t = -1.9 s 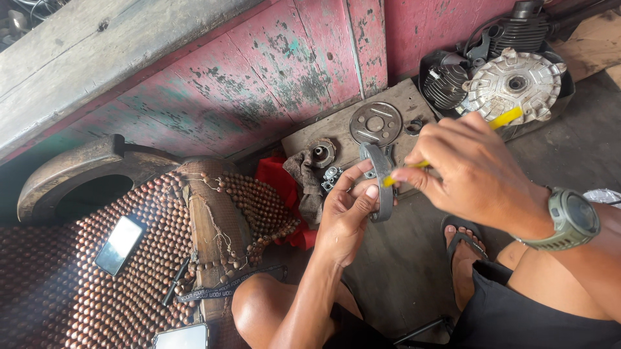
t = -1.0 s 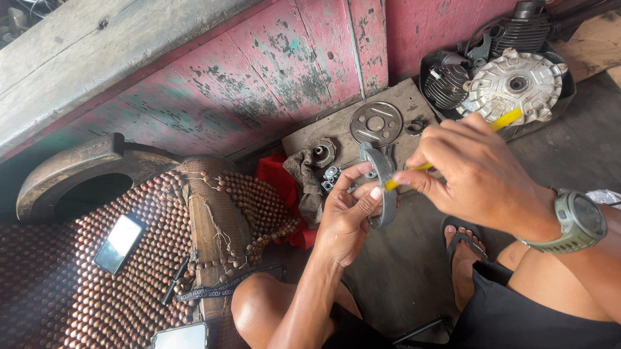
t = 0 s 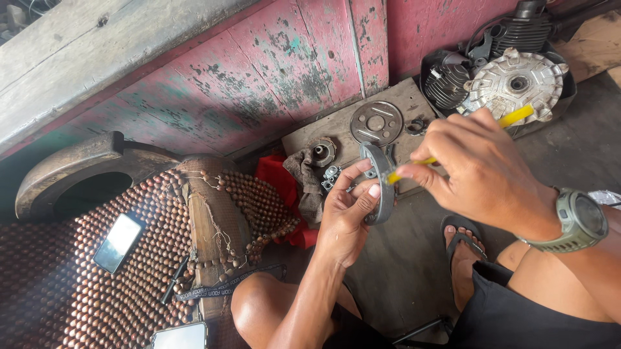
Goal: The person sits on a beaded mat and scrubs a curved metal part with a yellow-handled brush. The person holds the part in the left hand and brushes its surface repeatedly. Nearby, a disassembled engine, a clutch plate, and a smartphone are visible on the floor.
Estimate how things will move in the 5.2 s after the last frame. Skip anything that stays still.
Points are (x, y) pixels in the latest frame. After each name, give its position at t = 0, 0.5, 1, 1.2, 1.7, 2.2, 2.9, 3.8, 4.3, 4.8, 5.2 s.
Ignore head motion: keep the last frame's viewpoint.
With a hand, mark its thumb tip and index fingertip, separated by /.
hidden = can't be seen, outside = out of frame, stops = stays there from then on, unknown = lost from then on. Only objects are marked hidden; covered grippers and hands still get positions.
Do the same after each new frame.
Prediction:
yellow-handled brush: (459, 145) (461, 146) (457, 150) (447, 159) (452, 152) (454, 149) (446, 157) (442, 160) (443, 159) (430, 172) (435, 166)
left hand: (377, 189)/(371, 164) (376, 189)/(373, 164) (372, 185)/(370, 163) (373, 186)/(370, 163) (372, 185)/(372, 163) (371, 185)/(371, 161) (372, 186)/(371, 162) (367, 183)/(365, 162) stops
right hand: (395, 175)/(429, 163) (395, 171)/(429, 162) (389, 182)/(424, 169) (389, 187)/(416, 177) (387, 187)/(421, 171) (388, 177)/(422, 167) (384, 194)/(412, 178) (379, 194)/(412, 180) (380, 194)/(412, 180) (373, 205)/(407, 193) (374, 204)/(407, 187)

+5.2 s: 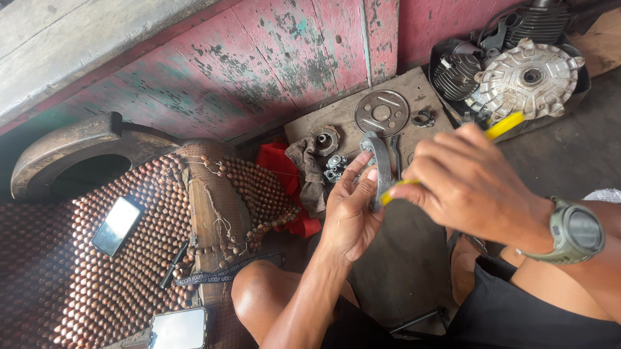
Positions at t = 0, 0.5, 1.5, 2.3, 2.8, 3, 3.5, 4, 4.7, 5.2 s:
yellow-handled brush: (452, 159) (454, 158) (452, 161) (449, 166) (457, 158) (456, 157) (451, 165) (461, 153) (465, 148) (451, 164)
right hand: (386, 196)/(421, 180) (386, 194)/(420, 180) (383, 198)/(421, 185) (382, 200)/(420, 190) (385, 192)/(424, 180) (388, 192)/(421, 178) (381, 198)/(417, 188) (387, 186)/(427, 176) (391, 179)/(431, 172) (383, 199)/(424, 190)

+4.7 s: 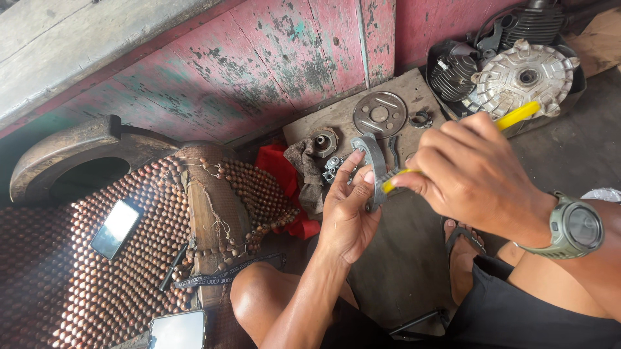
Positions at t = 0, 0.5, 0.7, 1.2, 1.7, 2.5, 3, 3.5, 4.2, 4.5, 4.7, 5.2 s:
yellow-handled brush: (460, 147) (447, 163) (465, 146) (450, 163) (461, 153) (472, 141) (459, 157) (459, 153) (458, 158) (450, 168) (473, 146) (450, 168)
left hand: (370, 178)/(363, 153) (372, 178)/(366, 153) (373, 179)/(367, 153) (378, 180)/(372, 152) (378, 181)/(372, 152) (379, 181)/(375, 151) (381, 181)/(376, 149) (379, 176)/(374, 146) (378, 178)/(376, 148) stops
right hand: (387, 179)/(427, 172) (379, 199)/(420, 189) (389, 178)/(432, 170) (384, 196)/(423, 189) (389, 191)/(429, 179) (396, 176)/(439, 167) (389, 198)/(426, 183) (390, 191)/(427, 179) (388, 193)/(429, 185) (382, 202)/(421, 195) (393, 179)/(435, 172) (382, 199)/(422, 194)

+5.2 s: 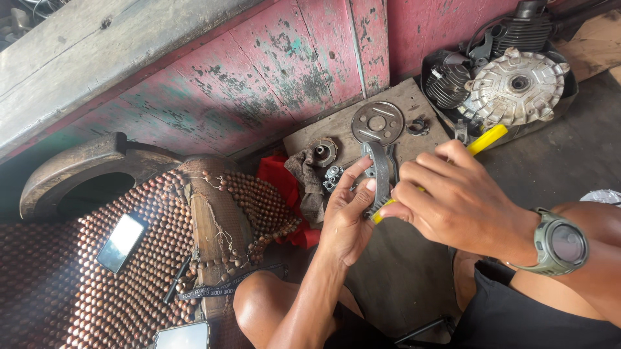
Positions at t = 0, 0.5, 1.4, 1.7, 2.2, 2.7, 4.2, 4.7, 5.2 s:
yellow-handled brush: (440, 174) (461, 151) (444, 169) (455, 156) (440, 174) (459, 152) (456, 154) (450, 161) (450, 160)
right hand: (376, 206)/(414, 200) (389, 185)/(428, 174) (379, 203)/(417, 196) (386, 194)/(420, 179) (377, 207)/(414, 199) (387, 186)/(427, 178) (387, 194)/(424, 179) (385, 199)/(417, 184) (385, 198)/(413, 181)

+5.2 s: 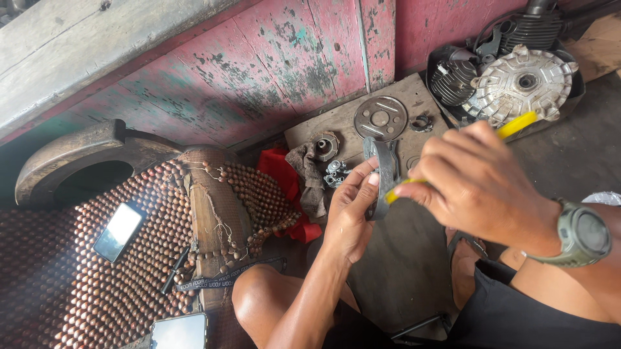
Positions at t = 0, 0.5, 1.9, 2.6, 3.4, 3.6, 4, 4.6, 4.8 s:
yellow-handled brush: (461, 157) (464, 156) (473, 146) (475, 144) (464, 159) (476, 147) (464, 159) (471, 152) (488, 139)
left hand: (376, 179)/(382, 159) (377, 180)/(382, 160) (380, 179)/(386, 162) (382, 182)/(383, 161) (385, 184)/(386, 159) (387, 185)/(387, 161) stops
right hand: (393, 195)/(421, 178) (393, 194)/(425, 178) (399, 178)/(439, 169) (402, 173)/(439, 167) (394, 191)/(436, 181) (400, 184)/(439, 171) (395, 193)/(431, 182) (397, 189)/(435, 176) (406, 166)/(457, 164)

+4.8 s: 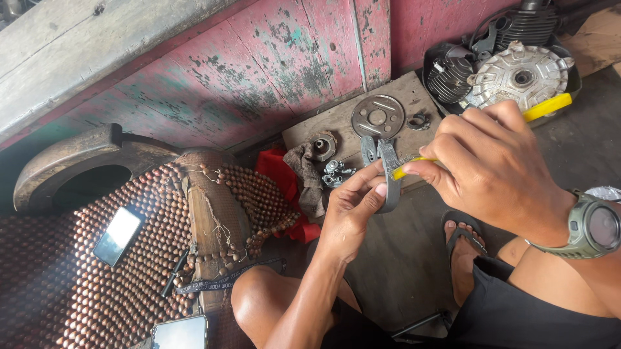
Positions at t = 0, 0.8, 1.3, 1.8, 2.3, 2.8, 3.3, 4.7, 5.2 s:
yellow-handled brush: (480, 137) (484, 138) (474, 147) (467, 151) (478, 141) (475, 144) (467, 151) (466, 150) (474, 141)
left hand: (384, 187)/(388, 160) (387, 190)/(388, 161) (387, 190)/(385, 164) (388, 193)/(388, 167) (389, 192)/(392, 164) (392, 194)/(389, 168) (392, 192)/(399, 171) (390, 194)/(395, 179) (391, 194)/(395, 178)
right hand: (400, 164)/(450, 162) (400, 165)/(448, 162) (395, 182)/(436, 170) (395, 186)/(434, 176) (402, 165)/(440, 160) (396, 178)/(437, 167) (397, 183)/(435, 173) (397, 184)/(434, 172) (402, 171)/(438, 163)

